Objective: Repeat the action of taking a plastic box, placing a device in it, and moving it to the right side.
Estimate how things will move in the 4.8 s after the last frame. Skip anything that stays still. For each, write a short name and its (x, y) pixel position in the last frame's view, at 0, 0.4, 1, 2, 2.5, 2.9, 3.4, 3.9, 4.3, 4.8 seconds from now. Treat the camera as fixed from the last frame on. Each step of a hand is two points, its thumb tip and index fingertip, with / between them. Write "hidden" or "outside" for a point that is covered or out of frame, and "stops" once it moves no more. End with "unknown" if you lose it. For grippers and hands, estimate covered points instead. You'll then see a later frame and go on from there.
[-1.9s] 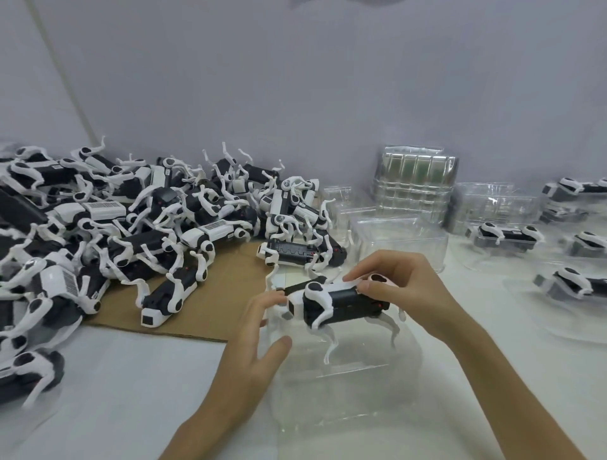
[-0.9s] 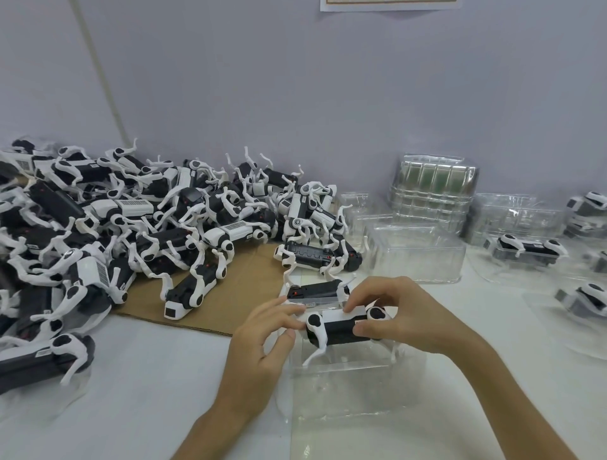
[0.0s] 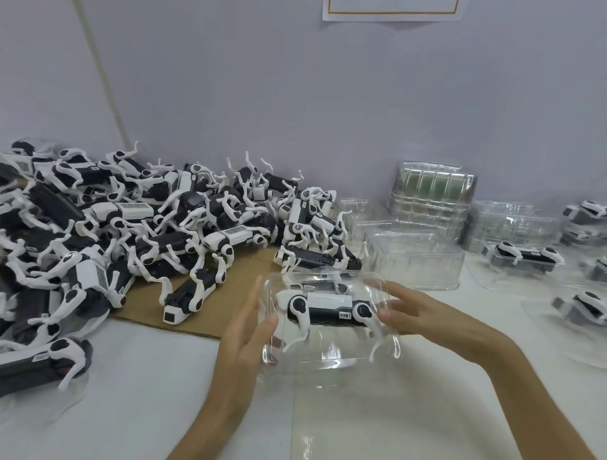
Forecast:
black and white robot dog: (324, 308) (311, 302) (340, 318) (461, 302) (520, 297) (566, 304) outside (606, 316) (596, 311) (596, 311)
clear plastic box: (329, 324) (318, 317) (351, 334) (457, 332) (517, 324) (565, 329) outside (604, 340) (587, 333) (587, 333)
stack of clear plastic boxes: (414, 260) (414, 260) (414, 260) (414, 260) (414, 260) (414, 260) (414, 260) (414, 260) (414, 260) (424, 274)
robot dog in clear box: (582, 310) (582, 310) (582, 310) (582, 310) outside outside outside outside hidden hidden
left hand: (280, 319)/(267, 273) (297, 332)/(257, 274) (284, 314)/(281, 299) (285, 339)/(300, 331) (289, 343)/(303, 336) (291, 348)/(306, 341) (292, 349)/(306, 343) (291, 351)/(307, 345) (314, 383)/(336, 375) (355, 316)/(348, 285)
right hand: (373, 312)/(357, 278) (359, 301)/(360, 257) (391, 311)/(376, 287) (421, 322)/(407, 299) (477, 300)/(463, 286) (523, 297)/(511, 292) (585, 316)/(569, 304) (574, 328)/(551, 301) (434, 275)/(427, 246) (405, 285)/(406, 270)

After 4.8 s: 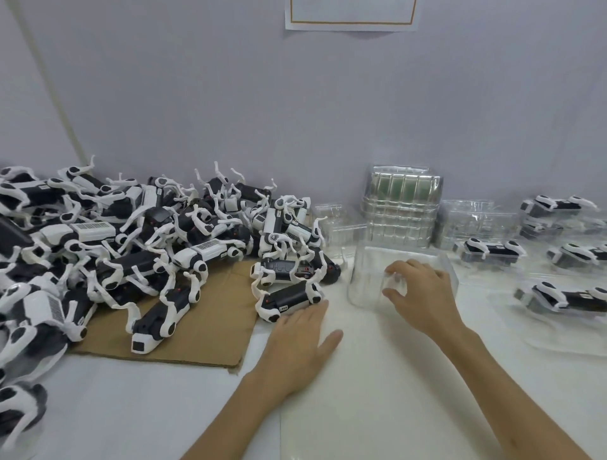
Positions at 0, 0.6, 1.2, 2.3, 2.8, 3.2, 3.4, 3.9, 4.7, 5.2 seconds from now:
black and white robot dog: (289, 300) (288, 290) (288, 290) (288, 290) (288, 290) (288, 290) (288, 290) (289, 290) (340, 248) (370, 270)
clear plastic box: (402, 278) (379, 277) (338, 285) (290, 295) (304, 312) (339, 302) (385, 304) (365, 338) (369, 330) (362, 339)
stack of clear plastic boxes: (402, 276) (378, 272) (338, 279) (406, 280) (411, 257) stops
left hand: (338, 325)/(329, 293) (349, 311)/(347, 300) (325, 305)/(340, 290) (260, 287)/(266, 283) (273, 331)/(276, 315) (300, 341)/(304, 313) (271, 303)/(256, 278) (266, 290)/(258, 311) (332, 294)/(336, 296) (318, 316)/(315, 278)
right hand: (385, 288)/(384, 273) (374, 275)/(389, 264) (332, 313)/(345, 287) (419, 300)/(406, 274) (397, 297)/(389, 293) (385, 285)/(376, 271) (408, 283)/(393, 272) (396, 287)/(394, 287) (352, 286)/(362, 247) (384, 284)/(383, 258)

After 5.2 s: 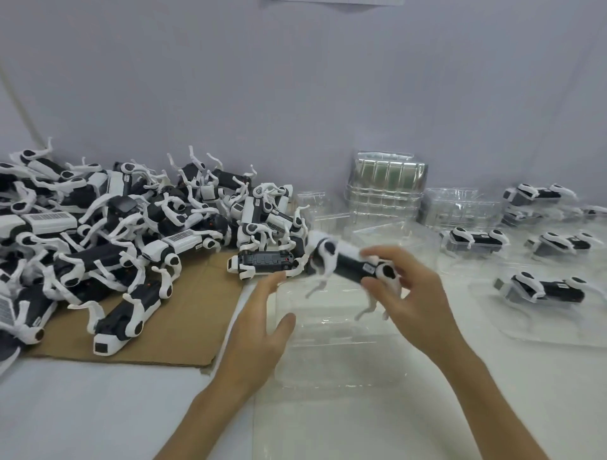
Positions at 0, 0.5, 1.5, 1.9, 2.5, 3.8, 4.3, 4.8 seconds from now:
black and white robot dog: (349, 265) (339, 319) (335, 313) (329, 311) (331, 308) (408, 234) (450, 235) (455, 238)
clear plastic box: (340, 337) (339, 341) (339, 335) (337, 332) (336, 326) (407, 251) (448, 253) (453, 257)
stack of clear plastic boxes: (394, 247) (394, 247) (384, 242) (310, 156) (314, 194) (318, 185) stops
robot dog in clear box: (473, 243) (473, 243) (473, 243) (473, 243) (473, 243) (473, 243) (531, 244) (535, 247)
robot dog in clear box: (560, 246) (560, 246) (560, 246) (560, 246) (560, 246) (560, 246) (587, 246) (601, 246)
left hand: (294, 314)/(292, 273) (287, 314)/(319, 304) (301, 318)/(319, 310) (301, 318)/(320, 308) (319, 325)/(321, 337) (302, 313)/(313, 322) (303, 313)/(312, 322) (308, 316)/(316, 327)
right hand: (364, 279)/(362, 252) (350, 305)/(333, 300) (359, 256)/(366, 242) (318, 180)/(307, 151) (313, 206)/(300, 181) (376, 259)/(366, 236) (418, 262)/(413, 234) (413, 267)/(414, 237)

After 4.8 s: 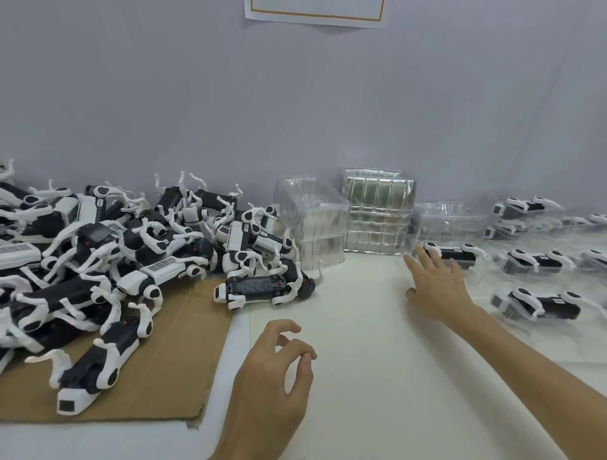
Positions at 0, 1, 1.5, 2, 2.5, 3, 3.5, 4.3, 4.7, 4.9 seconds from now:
clear plastic box: hidden (299, 228) (330, 275) (290, 299) (289, 301) (276, 288) (285, 323) (307, 332) (306, 336) (298, 340)
stack of clear plastic boxes: (312, 209) (295, 223) (326, 272) (289, 295) (291, 297) (373, 268) (355, 203) (306, 206) (311, 210) (311, 210)
left hand: (309, 355)/(318, 365) (313, 357)/(323, 361) (338, 370)/(306, 311) (299, 337)/(305, 328) (312, 346)/(303, 341) (258, 325)/(266, 318) (243, 336)/(253, 331) (246, 343)/(263, 340) (252, 341)/(263, 341) (234, 329)/(243, 340)
right hand: (410, 287)/(407, 254) (319, 208)/(315, 201) (350, 244)/(363, 257) (306, 343)/(313, 323) (313, 335)/(312, 320) (382, 283)/(387, 270) (342, 237)/(360, 187) (290, 207)/(287, 185) (310, 213)/(310, 215) (328, 286)/(329, 285)

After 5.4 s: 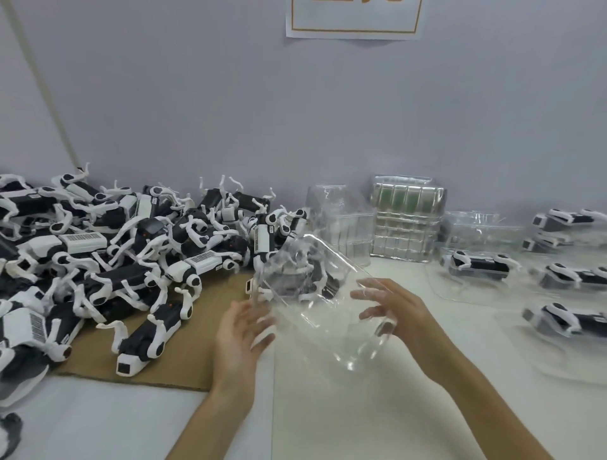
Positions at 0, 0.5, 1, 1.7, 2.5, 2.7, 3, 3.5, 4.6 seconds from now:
black and white robot dog: (287, 284) (287, 284) (282, 285) (341, 247) (346, 314) (337, 328) (339, 344) (343, 356) (326, 309)
clear plastic box: (322, 302) (335, 370) (334, 379) (337, 377) (341, 379) (340, 382) (339, 385) (341, 384) (328, 317)
left hand: (237, 301)/(262, 302) (295, 337)/(297, 311) (286, 340)/(293, 315) (288, 338)/(295, 313) (297, 328)/(302, 316) (294, 325)/(304, 320) (286, 323)/(308, 320) (306, 334)/(306, 318) (312, 336)/(284, 281)
right hand: (372, 292)/(355, 284) (365, 299)/(357, 298) (286, 299)/(283, 270) (347, 255)/(336, 237) (360, 319)/(353, 287) (344, 317)/(343, 317) (351, 321)/(354, 344) (367, 299)/(366, 307) (360, 323)/(374, 270)

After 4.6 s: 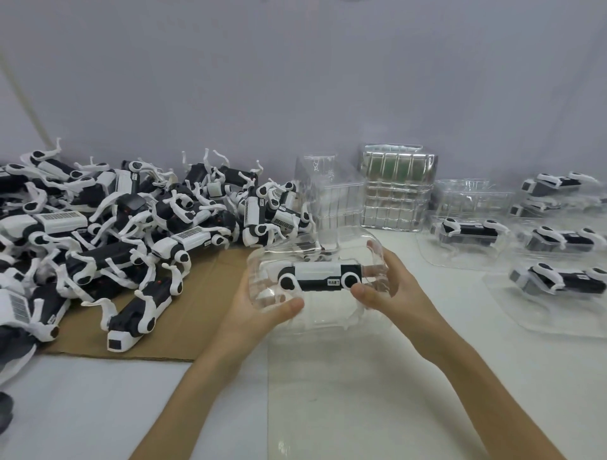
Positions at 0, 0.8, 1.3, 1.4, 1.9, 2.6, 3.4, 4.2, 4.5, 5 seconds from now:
black and white robot dog: (561, 280) (561, 280) (561, 280) (561, 280) (561, 280) (561, 280) (561, 280) (561, 280) outside outside
clear plastic box: (555, 303) (555, 303) (555, 303) (555, 303) (555, 303) (555, 303) (555, 303) (555, 303) outside outside
black and white robot dog: (318, 276) (317, 275) (281, 264) (286, 266) (329, 280) (314, 270) (386, 294) (479, 269) (522, 273) (542, 274)
clear plastic box: (320, 285) (322, 288) (281, 275) (286, 276) (326, 283) (310, 283) (388, 307) (481, 292) (523, 297) (544, 299)
left hand: (304, 303)/(274, 251) (309, 300)/(275, 259) (273, 269)/(250, 264) (281, 272)/(250, 263) (339, 304)/(292, 274) (314, 282)/(252, 253) (291, 288)/(312, 288) (296, 297)/(317, 300) (299, 298)/(317, 299) (309, 311)/(323, 309)
right hand: (352, 287)/(365, 237) (358, 278)/(373, 241) (326, 299)/(329, 270) (309, 309)/(315, 280) (324, 304)/(340, 300) (317, 300)/(325, 285) (315, 313)/(308, 286) (399, 275)/(410, 260) (450, 270)/(457, 259) (466, 272)/(466, 264)

